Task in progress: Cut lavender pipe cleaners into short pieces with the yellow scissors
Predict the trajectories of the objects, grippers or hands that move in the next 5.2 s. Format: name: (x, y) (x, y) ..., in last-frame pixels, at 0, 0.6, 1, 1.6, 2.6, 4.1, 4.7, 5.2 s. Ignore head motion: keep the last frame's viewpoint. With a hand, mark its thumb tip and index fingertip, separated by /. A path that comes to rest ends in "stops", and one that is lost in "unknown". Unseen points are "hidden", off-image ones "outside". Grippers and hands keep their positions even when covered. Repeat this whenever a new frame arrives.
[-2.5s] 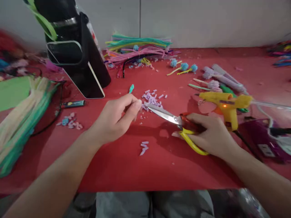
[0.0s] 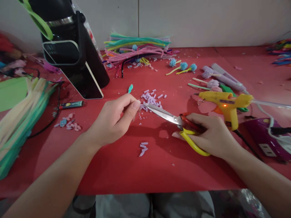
left hand: (108, 100)/(104, 112) (108, 100)/(104, 111) (109, 100)/(106, 110) (108, 102)/(107, 106) (107, 104)/(109, 103) (107, 104)/(109, 106) stops

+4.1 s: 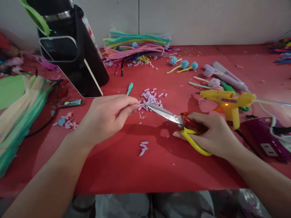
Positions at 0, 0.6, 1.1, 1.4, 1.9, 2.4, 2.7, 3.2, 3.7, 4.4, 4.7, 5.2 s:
yellow-handled scissors: (179, 121) (179, 120) (178, 120) (180, 119) (180, 118) (185, 117) (187, 118) (188, 117) (183, 118) (181, 119) stops
short lavender pipe cleaner piece: (142, 105) (142, 105) (142, 106) (143, 107) (143, 140) stops
short lavender pipe cleaner piece: hidden hidden hidden hidden hidden hidden (155, 109) (151, 106) (140, 100) (139, 99) (144, 105) (145, 106)
left hand: (107, 103)/(109, 105) (106, 102)/(107, 106) (107, 104)/(107, 106) (108, 105)/(108, 106) (112, 137)/(114, 139) (120, 107)/(119, 108) (121, 106)/(118, 108) (118, 102)/(117, 105) (108, 99)/(108, 96) (104, 93)/(103, 103) (109, 100)/(108, 106) (109, 101)/(109, 107)
right hand: (145, 131)/(159, 125) (145, 131)/(160, 126) (147, 128)/(158, 125) (145, 130)/(164, 126) (145, 129)/(164, 125) (146, 125)/(164, 124) (146, 126)/(164, 123) (148, 125)/(168, 124) (146, 127)/(163, 125) (145, 128)/(159, 124) stops

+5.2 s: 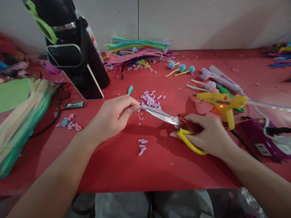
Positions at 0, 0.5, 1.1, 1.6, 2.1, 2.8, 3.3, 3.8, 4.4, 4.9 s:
left hand: (108, 103)/(108, 108) (108, 103)/(106, 109) (107, 103)/(105, 110) stops

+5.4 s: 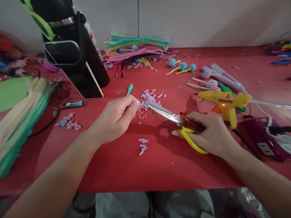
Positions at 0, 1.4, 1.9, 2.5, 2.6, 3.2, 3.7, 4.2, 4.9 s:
left hand: (108, 100)/(104, 111) (108, 101)/(106, 107) (107, 103)/(107, 107) stops

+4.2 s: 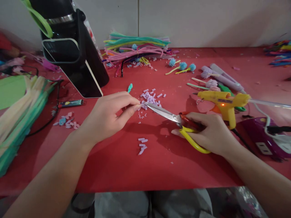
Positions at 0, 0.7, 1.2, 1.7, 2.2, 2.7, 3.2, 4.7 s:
left hand: (109, 103)/(109, 105) (108, 103)/(109, 106) (107, 102)/(109, 105) (108, 103)/(109, 105) (107, 103)/(109, 105) (105, 100)/(103, 106) (106, 100)/(103, 112) (109, 102)/(103, 113)

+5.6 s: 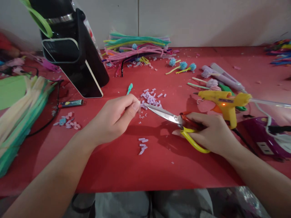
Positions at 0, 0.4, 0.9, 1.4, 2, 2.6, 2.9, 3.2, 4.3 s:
yellow-handled scissors: (179, 120) (179, 120) (178, 120) (181, 117) (184, 114) (190, 113) (191, 112) (189, 114) (180, 118)
short lavender pipe cleaner piece: (143, 106) (143, 105) (143, 106) (146, 121) (143, 138) stops
short lavender pipe cleaner piece: hidden hidden hidden hidden hidden hidden (161, 106) (153, 102) (142, 101)
left hand: (109, 101)/(105, 111) (108, 101)/(103, 111) (109, 101)/(104, 111) (113, 116)/(111, 122) (112, 113)/(111, 115) (127, 106)/(126, 108) (125, 101)/(125, 104) (119, 99)/(116, 97) (108, 94)/(104, 104)
right hand: (145, 129)/(160, 126) (146, 129)/(158, 125) (145, 128)/(160, 126) (145, 126)/(165, 125) (146, 122)/(163, 120) (148, 120)/(168, 121) (148, 120)/(170, 120) (148, 121)/(167, 121) (144, 129)/(158, 123)

